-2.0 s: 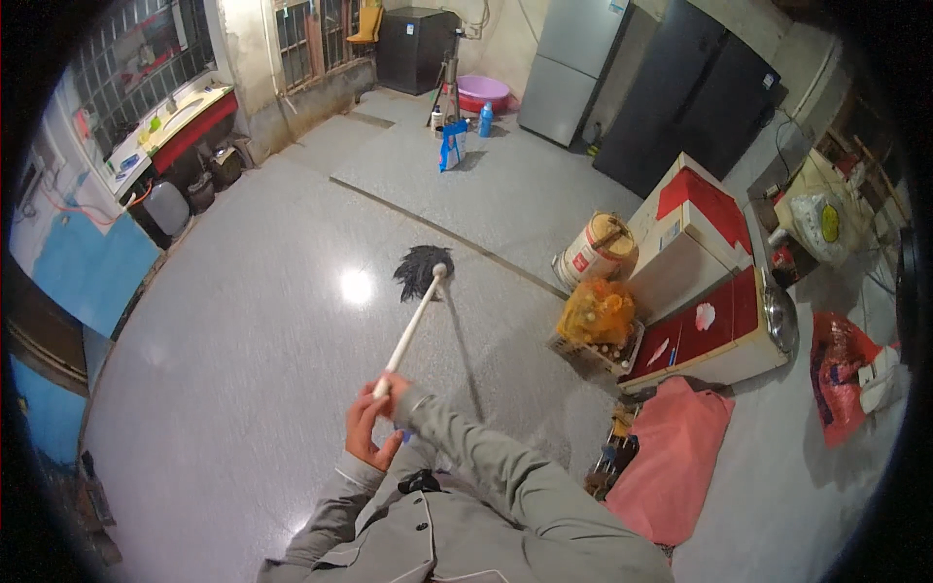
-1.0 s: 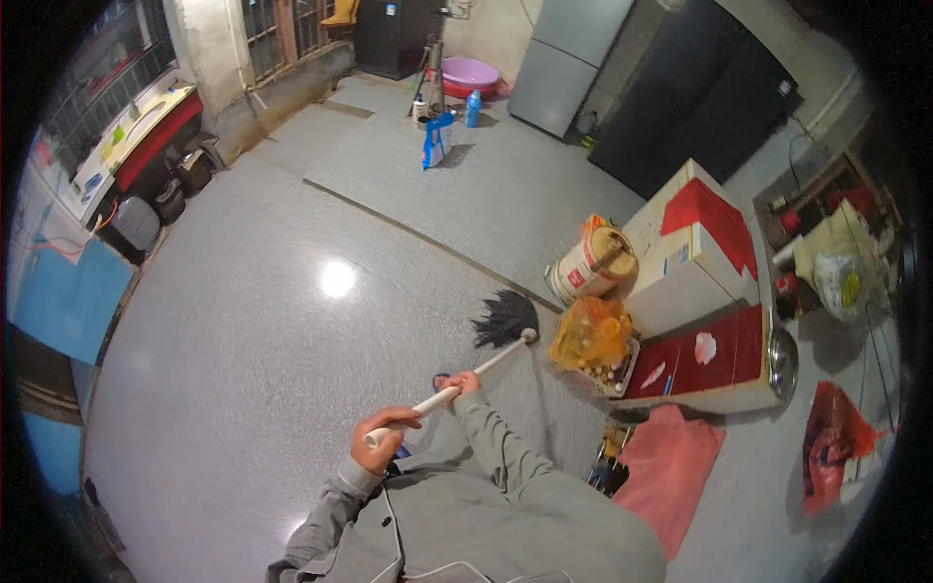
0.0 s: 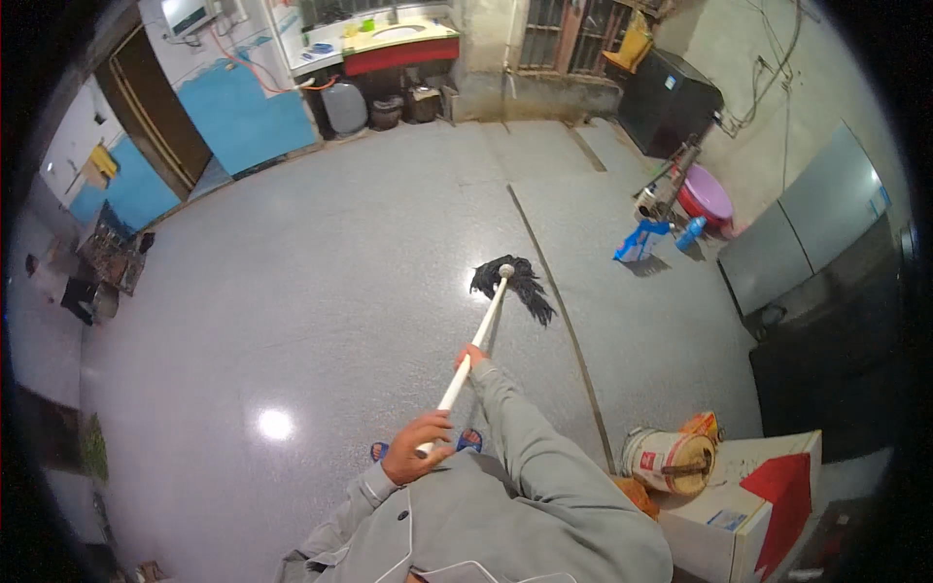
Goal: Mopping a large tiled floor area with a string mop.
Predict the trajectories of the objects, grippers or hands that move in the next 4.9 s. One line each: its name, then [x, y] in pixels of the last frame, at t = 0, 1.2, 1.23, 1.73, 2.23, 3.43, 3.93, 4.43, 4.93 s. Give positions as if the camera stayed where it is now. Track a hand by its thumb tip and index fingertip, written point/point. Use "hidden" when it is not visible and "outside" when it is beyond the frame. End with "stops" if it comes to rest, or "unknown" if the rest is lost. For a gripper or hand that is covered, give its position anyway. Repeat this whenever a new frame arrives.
black string mop with white handle: [488, 316] [493, 366] [494, 356] [510, 290] [538, 370] [511, 249] [518, 336] [490, 226] [486, 268]
left hand: [443, 449]/[443, 440] [376, 456]/[370, 464] [388, 460]/[380, 466] [476, 409]/[493, 388] [389, 408]/[389, 405] [420, 414]/[423, 410] [441, 375]/[445, 374] [424, 430]/[422, 428] [427, 418]/[427, 414]
right hand: [464, 347]/[458, 355] [442, 372]/[434, 377] [443, 367]/[435, 373] [501, 376]/[497, 381] [584, 549]/[591, 542] [534, 371]/[538, 378] [587, 482]/[593, 484] [525, 308]/[529, 305] [538, 403]/[541, 397]

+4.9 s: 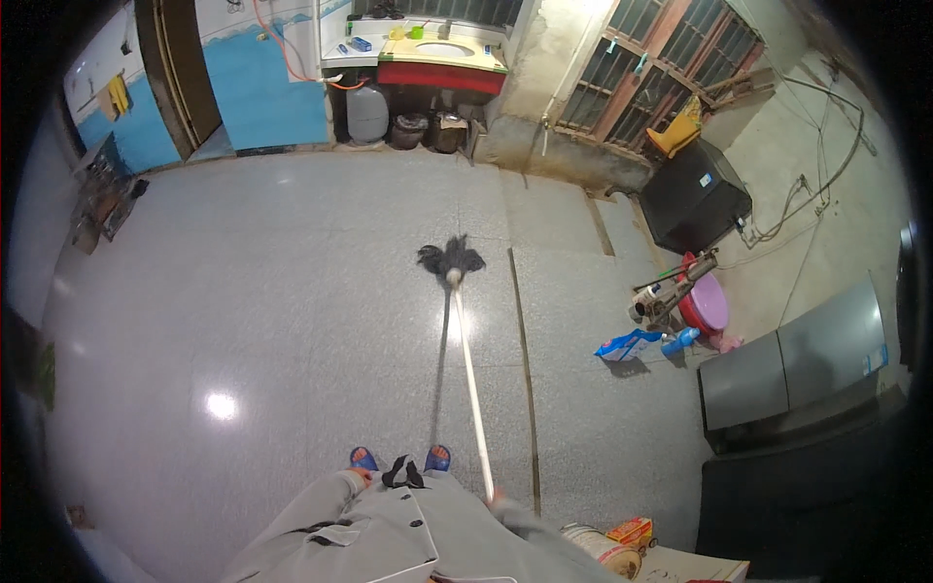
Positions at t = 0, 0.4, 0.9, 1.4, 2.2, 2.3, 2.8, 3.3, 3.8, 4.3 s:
black string mop with white handle: [466, 350] [462, 400] [462, 294] [456, 375] [422, 312] [423, 302] [438, 389] [424, 375] [399, 339] [441, 423]
left hand: [370, 483]/[371, 478] [385, 465]/[387, 461] [369, 488]/[372, 482] [374, 488]/[373, 481] [367, 492]/[368, 487] [370, 493]/[371, 488] [374, 484]/[374, 477] [383, 480]/[383, 475] [379, 486]/[381, 481] [381, 474]/[381, 470]
right hand: [483, 498]/[488, 491] [504, 560]/[508, 557] [465, 375]/[468, 382] [493, 541]/[499, 535] [446, 404]/[449, 410] [429, 375]/[431, 382] [514, 545]/[519, 542] [496, 515]/[501, 512] [435, 444]/[440, 446] [559, 556]/[561, 553]

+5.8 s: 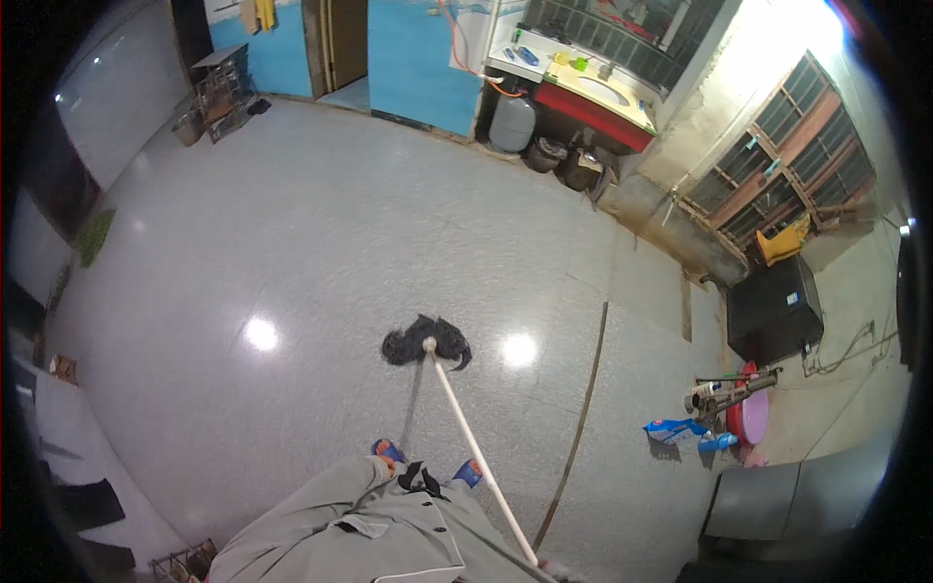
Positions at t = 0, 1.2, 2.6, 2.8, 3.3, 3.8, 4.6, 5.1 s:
black string mop with white handle: [458, 412] [319, 348] [432, 244] [386, 225] [307, 171] [409, 159] [511, 212] [387, 155]
left hand: [391, 471]/[393, 468] [216, 461]/[218, 454] [285, 239]/[291, 238] [242, 209]/[250, 213] [322, 189]/[333, 182] [378, 167]/[390, 164] [408, 178]/[417, 180] [305, 118]/[312, 120]
right hand: [527, 569]/[531, 571] [296, 395]/[290, 403] [379, 285]/[372, 289] [333, 277]/[330, 280] [301, 217]/[304, 219] [402, 205]/[405, 209] [484, 250]/[478, 252] [345, 203]/[341, 205]

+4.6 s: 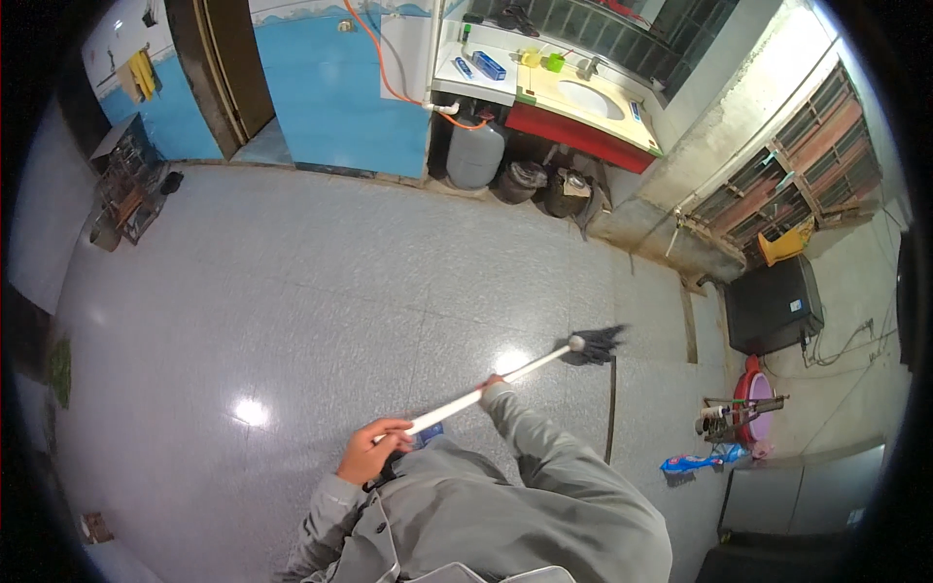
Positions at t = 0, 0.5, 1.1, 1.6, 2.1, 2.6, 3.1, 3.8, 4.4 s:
black string mop with white handle: [522, 370] [340, 365] [414, 329] [577, 327] [533, 337] [447, 315] [536, 288] [391, 264] [482, 239]
left hand: [394, 438]/[406, 430] [226, 506]/[234, 494] [290, 431]/[306, 410] [511, 329]/[524, 326] [399, 362]/[407, 355] [234, 324]/[239, 314] [450, 327]/[450, 317] [365, 370]/[355, 366] [444, 303]/[455, 288]
right hand: [485, 380]/[479, 384] [305, 398]/[302, 403] [359, 363]/[360, 368] [531, 341]/[523, 344] [462, 361]/[456, 361] [369, 338]/[361, 344] [492, 317]/[485, 319] [346, 327]/[345, 332] [438, 282]/[438, 287]

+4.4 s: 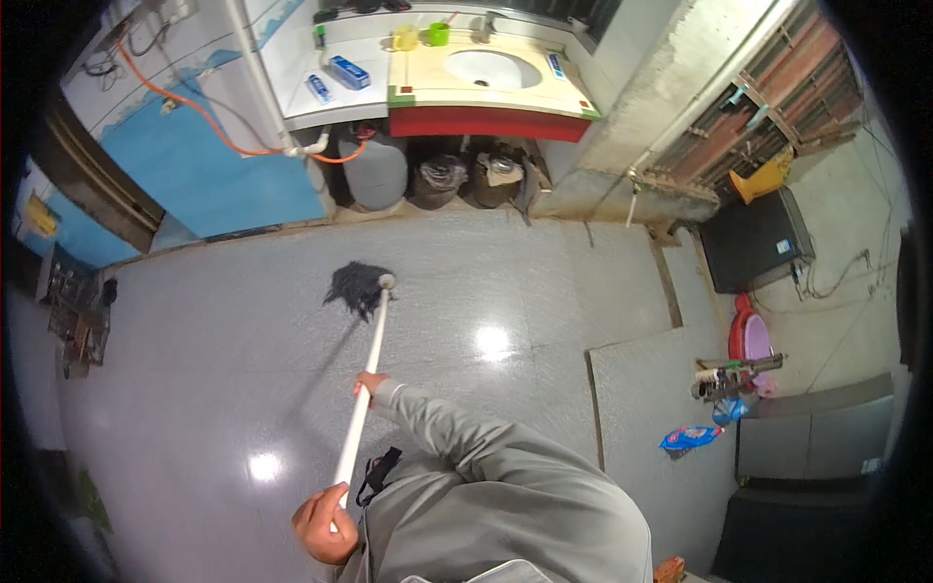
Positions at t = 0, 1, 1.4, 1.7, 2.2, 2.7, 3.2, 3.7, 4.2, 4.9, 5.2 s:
black string mop with white handle: [376, 343] [355, 335] [288, 353] [326, 311] [499, 291] [453, 365] [421, 396] [531, 356] [559, 405] [591, 517] [610, 514]
left hand: [331, 505]/[335, 489] [320, 505]/[316, 498] [309, 488]/[306, 487] [337, 451]/[335, 451] [423, 403]/[425, 395] [307, 488]/[308, 475] [237, 495]/[237, 485] [444, 478]/[446, 467] [425, 445]/[432, 435] [509, 408]/[516, 401] [525, 459]/[531, 456]
right hand: [357, 378]/[357, 384] [343, 372]/[343, 375] [294, 384]/[296, 386] [324, 349]/[326, 357] [460, 322]/[457, 326] [386, 400]/[380, 404] [350, 422]/[347, 434] [476, 378]/[471, 382] [489, 396]/[484, 397] [546, 480]/[538, 480] [568, 485]/[562, 484]

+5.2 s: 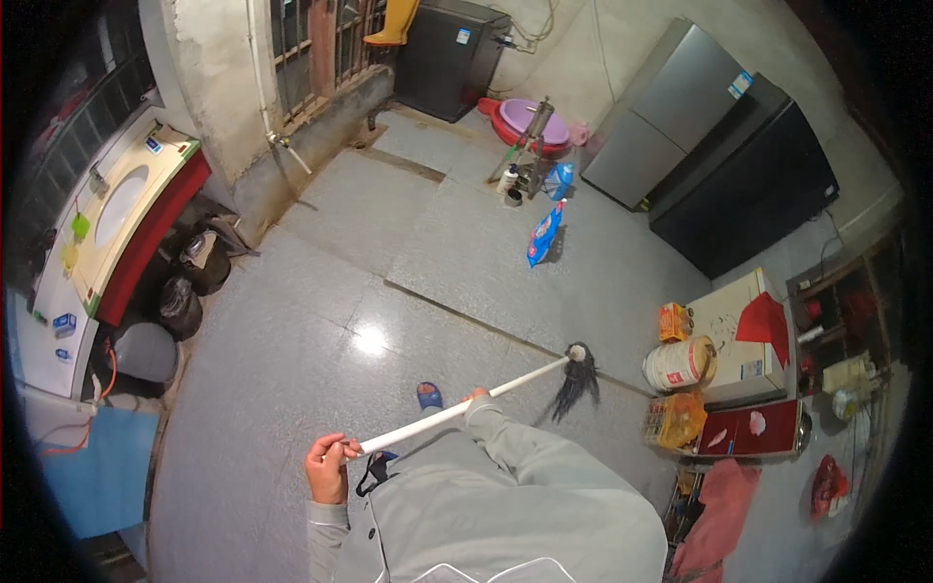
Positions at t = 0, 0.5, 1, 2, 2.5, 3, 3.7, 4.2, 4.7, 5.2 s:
black string mop with white handle: [513, 383] [415, 288] [464, 230] [418, 305] [460, 215] [452, 217] [438, 308] [504, 261] [579, 302] [510, 286]
left hand: [335, 445]/[338, 438] [329, 456]/[331, 446] [422, 328]/[427, 312] [333, 474]/[317, 446] [444, 305]/[441, 287] [426, 318]/[415, 302] [305, 412]/[305, 400] [391, 286]/[393, 284] [500, 314]/[504, 307] [390, 316]/[392, 315]
right hand: [473, 390]/[470, 393] [374, 346]/[376, 348] [415, 299]/[405, 309] [356, 382]/[352, 386] [428, 265]/[418, 273] [418, 284]/[412, 293] [374, 357]/[375, 359] [440, 290]/[439, 293] [542, 323]/[540, 326] [456, 323]/[457, 327]

